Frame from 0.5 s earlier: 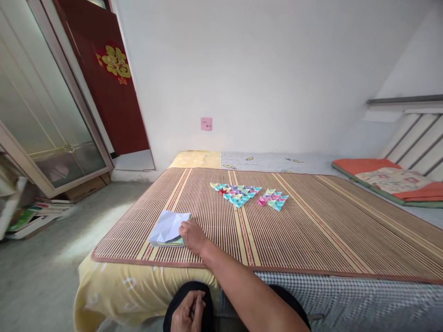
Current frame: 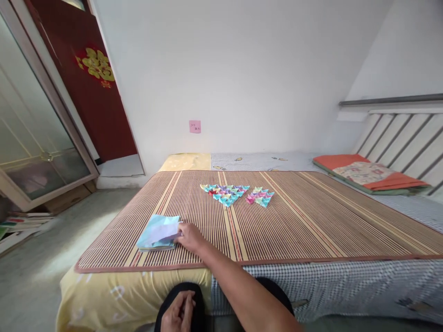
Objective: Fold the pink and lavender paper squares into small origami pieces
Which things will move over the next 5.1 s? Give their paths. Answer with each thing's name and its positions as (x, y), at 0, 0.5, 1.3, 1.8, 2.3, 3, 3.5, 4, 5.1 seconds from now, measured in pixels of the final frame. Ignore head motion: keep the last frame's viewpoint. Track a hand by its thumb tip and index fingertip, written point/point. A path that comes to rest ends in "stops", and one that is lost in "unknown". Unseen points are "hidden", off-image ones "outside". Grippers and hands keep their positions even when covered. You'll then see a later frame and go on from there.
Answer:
lavender paper square: (165, 232) (223, 286) (251, 324) outside outside outside outside outside outside
right hand: (173, 237)/(177, 235) (240, 287)/(242, 287) (276, 329)/outside (286, 309)/(265, 299) (284, 313)/(272, 301) (285, 304)/(278, 302) (266, 321)/(263, 328) (259, 323)/outside (280, 309)/(281, 326)

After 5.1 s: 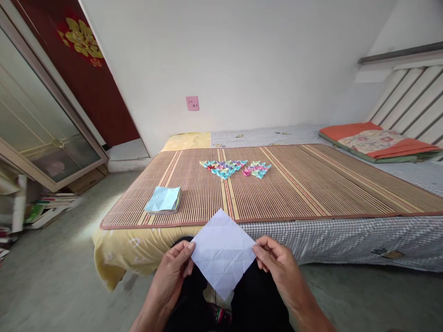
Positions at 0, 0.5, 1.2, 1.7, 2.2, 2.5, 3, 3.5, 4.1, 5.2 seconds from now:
lavender paper square: (223, 253) (220, 254) (221, 252) (217, 252) (216, 252) (216, 252) (217, 251) (217, 242) (213, 244) (217, 257)
left hand: (195, 240)/(190, 260) (187, 238)/(185, 262) (189, 240)/(190, 258) (191, 239)/(190, 254) (190, 239)/(188, 253) (188, 239)/(186, 256) (185, 238)/(186, 256) (188, 241)/(190, 249) (201, 249)/(197, 245) (221, 256)/(218, 263)
right hand: (252, 243)/(254, 255) (250, 244)/(252, 255) (250, 245)/(252, 256) (247, 246)/(249, 257) (247, 247)/(249, 258) (247, 247)/(249, 258) (249, 249)/(252, 261) (248, 245)/(252, 256) (240, 253)/(245, 258) (225, 247)/(228, 256)

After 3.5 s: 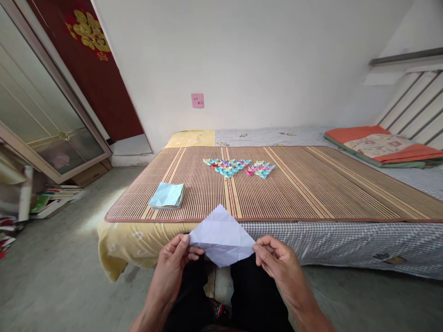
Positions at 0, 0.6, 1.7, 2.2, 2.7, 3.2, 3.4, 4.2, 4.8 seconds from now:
lavender paper square: (221, 238) (217, 240) (221, 253) (226, 255) (223, 253) (218, 249) stops
left hand: (193, 235)/(194, 243) (206, 244)/(201, 240) (225, 252)/(222, 259) (214, 242)/(216, 257) (226, 249)/(221, 258) (220, 246)/(216, 252) (223, 249)/(217, 259) (223, 250)/(219, 257) (227, 252)/(224, 261)
right hand: (252, 242)/(256, 254) (244, 249)/(248, 255) (230, 244)/(231, 252) (234, 238)/(241, 252) (240, 235)/(235, 237) (247, 248)/(234, 238) (238, 251)/(232, 236) (234, 257)/(231, 265) (233, 250)/(238, 261)

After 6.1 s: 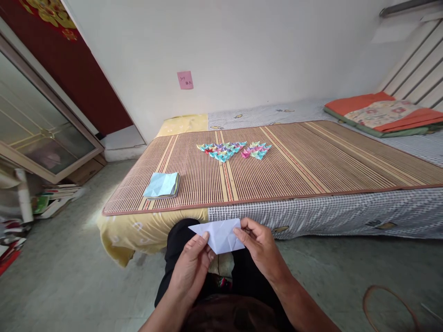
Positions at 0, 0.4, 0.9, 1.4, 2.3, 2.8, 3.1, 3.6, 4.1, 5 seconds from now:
lavender paper square: (222, 235) (224, 244) (223, 253) (218, 239) (223, 242) (224, 244) (224, 239) (219, 234) stops
left hand: (212, 231)/(218, 230) (217, 244)/(224, 234) (223, 258)/(230, 253) (218, 239)/(205, 219) (217, 236)/(221, 246) (223, 237)/(220, 254) (224, 235)/(222, 252) (220, 234)/(224, 237) (220, 236)/(220, 241) (224, 236)/(224, 243)
right hand: (234, 228)/(237, 237) (230, 232)/(233, 241) (228, 245)/(227, 250) (225, 237)/(223, 244) (230, 232)/(234, 246) (229, 233)/(227, 241) (234, 232)/(229, 218) (232, 240)/(224, 234) (231, 238)/(226, 232) (231, 234)/(229, 243)

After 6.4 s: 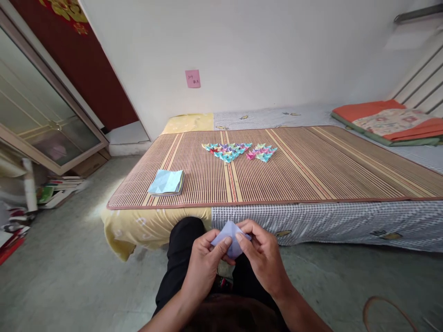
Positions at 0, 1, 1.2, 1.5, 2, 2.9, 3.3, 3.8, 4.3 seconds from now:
left hand: (233, 236)/(231, 249) (232, 235)/(224, 253) (233, 236)/(224, 254) (234, 236)/(224, 255) (241, 242)/(226, 255) (238, 238)/(229, 249) stops
right hand: (238, 233)/(237, 242) (243, 231)/(241, 234) (242, 232)/(240, 235) (242, 232)/(241, 235) (235, 234)/(239, 245) (242, 235)/(233, 228) (239, 233)/(238, 239) stops

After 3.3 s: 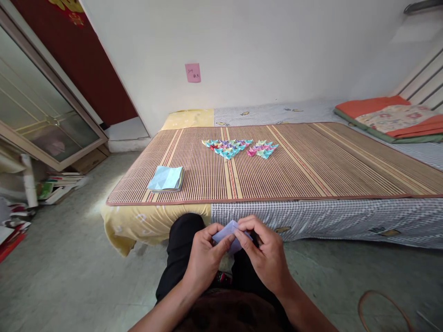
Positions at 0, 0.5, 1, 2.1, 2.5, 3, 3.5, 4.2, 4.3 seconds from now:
lavender paper square: (230, 235) (229, 237) (229, 237) (230, 238) (229, 239) (233, 242) (235, 237) (236, 252) (236, 251)
left hand: (238, 233)/(229, 244) (238, 235)/(228, 245) (237, 235)/(228, 248) (240, 235)/(230, 246) (237, 235)/(229, 246) (241, 242)/(229, 248) (241, 244)/(232, 243) (243, 240)/(232, 247) (243, 239)/(230, 248)
right hand: (239, 230)/(238, 236) (239, 230)/(238, 235) (238, 229)/(236, 233) (240, 230)/(238, 235) (238, 229)/(238, 226) (237, 225)/(236, 234) (243, 220)/(242, 229) (235, 229)/(236, 239) (235, 228)/(234, 237)

